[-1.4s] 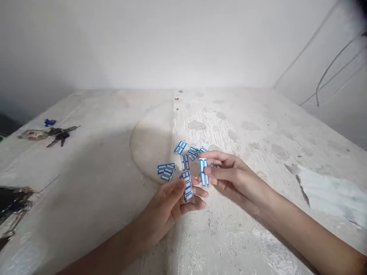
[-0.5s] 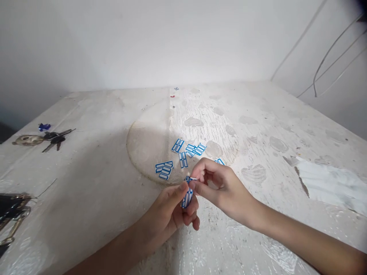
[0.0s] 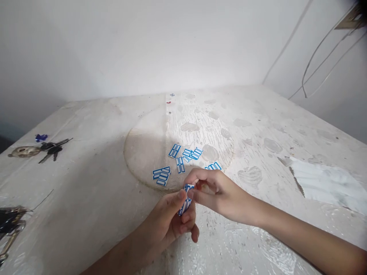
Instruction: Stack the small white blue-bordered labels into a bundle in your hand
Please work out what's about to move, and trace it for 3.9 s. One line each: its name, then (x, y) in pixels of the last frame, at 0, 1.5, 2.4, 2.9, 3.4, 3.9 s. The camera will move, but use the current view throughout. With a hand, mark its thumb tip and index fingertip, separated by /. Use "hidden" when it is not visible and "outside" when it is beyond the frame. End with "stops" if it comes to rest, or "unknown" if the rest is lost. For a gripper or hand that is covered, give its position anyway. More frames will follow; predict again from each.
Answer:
bundle of blue-bordered labels: (186, 200) (186, 196) (181, 188) (190, 195) (193, 197) (193, 197)
white blue-bordered label: (174, 150) (189, 152) (202, 165) (193, 189) (194, 194) (194, 196)
left hand: (187, 187)/(193, 208) (189, 197)/(190, 210) (187, 190)/(189, 204) (193, 200)/(201, 207) (198, 205)/(208, 205) (204, 211)/(209, 205)
right hand: (188, 193)/(187, 193) (183, 161)/(194, 137) (201, 164)/(202, 154) (194, 184)/(184, 181) (197, 186)/(181, 183) (197, 189)/(179, 184)

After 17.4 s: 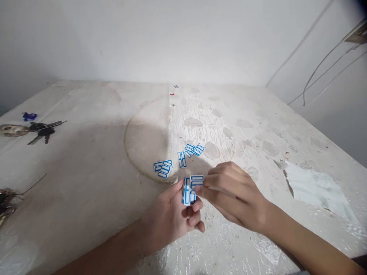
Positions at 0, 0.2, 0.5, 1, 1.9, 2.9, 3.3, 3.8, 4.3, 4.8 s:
bundle of blue-bordered labels: (189, 192) (189, 192) (188, 192) (188, 192) (191, 194) (195, 203) (192, 198) (190, 194) (195, 196) (200, 194)
white blue-bordered label: (197, 184) (189, 188) (188, 188) (188, 189) hidden hidden hidden hidden hidden hidden
right hand: (210, 192)/(201, 196) (207, 206)/(197, 207) (205, 207)/(198, 208) (199, 204)/(193, 205) (201, 188)/(192, 174) (200, 197)/(190, 197) (199, 194)/(183, 173) (198, 198)/(185, 171) (199, 191)/(189, 185) (202, 190)/(193, 183)

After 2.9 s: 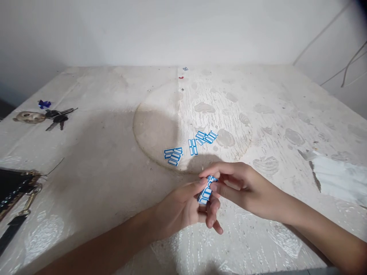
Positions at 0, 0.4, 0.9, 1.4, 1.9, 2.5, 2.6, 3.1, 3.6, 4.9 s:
bundle of blue-bordered labels: (207, 191) (204, 185) (202, 182) (208, 183) (213, 182) (211, 184) (212, 185) (211, 184) (214, 185) (209, 186)
left hand: (208, 177)/(221, 199) (202, 173)/(217, 191) (199, 169)/(203, 199) (194, 169)/(205, 217) (213, 192)/(216, 219) (213, 205)/(201, 184) (211, 204)/(205, 183) (210, 200)/(208, 180) (212, 194)/(206, 187) (207, 176)/(211, 188)
right hand: (213, 184)/(203, 184) (211, 181)/(195, 159) (211, 186)/(196, 158) (212, 179)/(201, 172) (216, 178)/(206, 169) (213, 174)/(207, 178) (210, 176)/(205, 181) (213, 180)/(206, 173) (212, 177)/(206, 182) (212, 184)/(202, 177)

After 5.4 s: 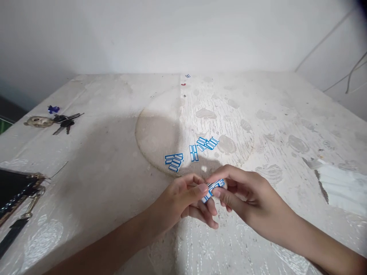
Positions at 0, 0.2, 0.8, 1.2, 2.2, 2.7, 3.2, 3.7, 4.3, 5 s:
bundle of blue-bordered labels: (213, 190) (213, 189) (211, 199) (213, 213) (207, 211) (197, 181) (201, 181) (201, 186) (205, 188) (206, 191)
overlapping blue-bordered labels: (174, 162) (174, 162) (174, 162) (174, 162) (171, 164) (218, 159) (208, 185) (210, 183) (208, 188) hidden
left hand: (209, 182)/(209, 193) (209, 183)/(207, 194) (213, 190)/(211, 199) (222, 207)/(228, 231) (209, 206)/(222, 231) (194, 170)/(209, 187) (198, 172)/(218, 189) (200, 174)/(215, 196) (200, 174)/(218, 197) (204, 176)/(218, 204)
right hand: (213, 189)/(209, 189) (213, 189)/(205, 184) (213, 194)/(204, 199) (223, 207)/(213, 220) (177, 161)/(161, 159) (223, 155)/(221, 148) (213, 177)/(212, 177) (209, 178)/(207, 179) (215, 179)/(212, 180) (212, 185)/(204, 172)

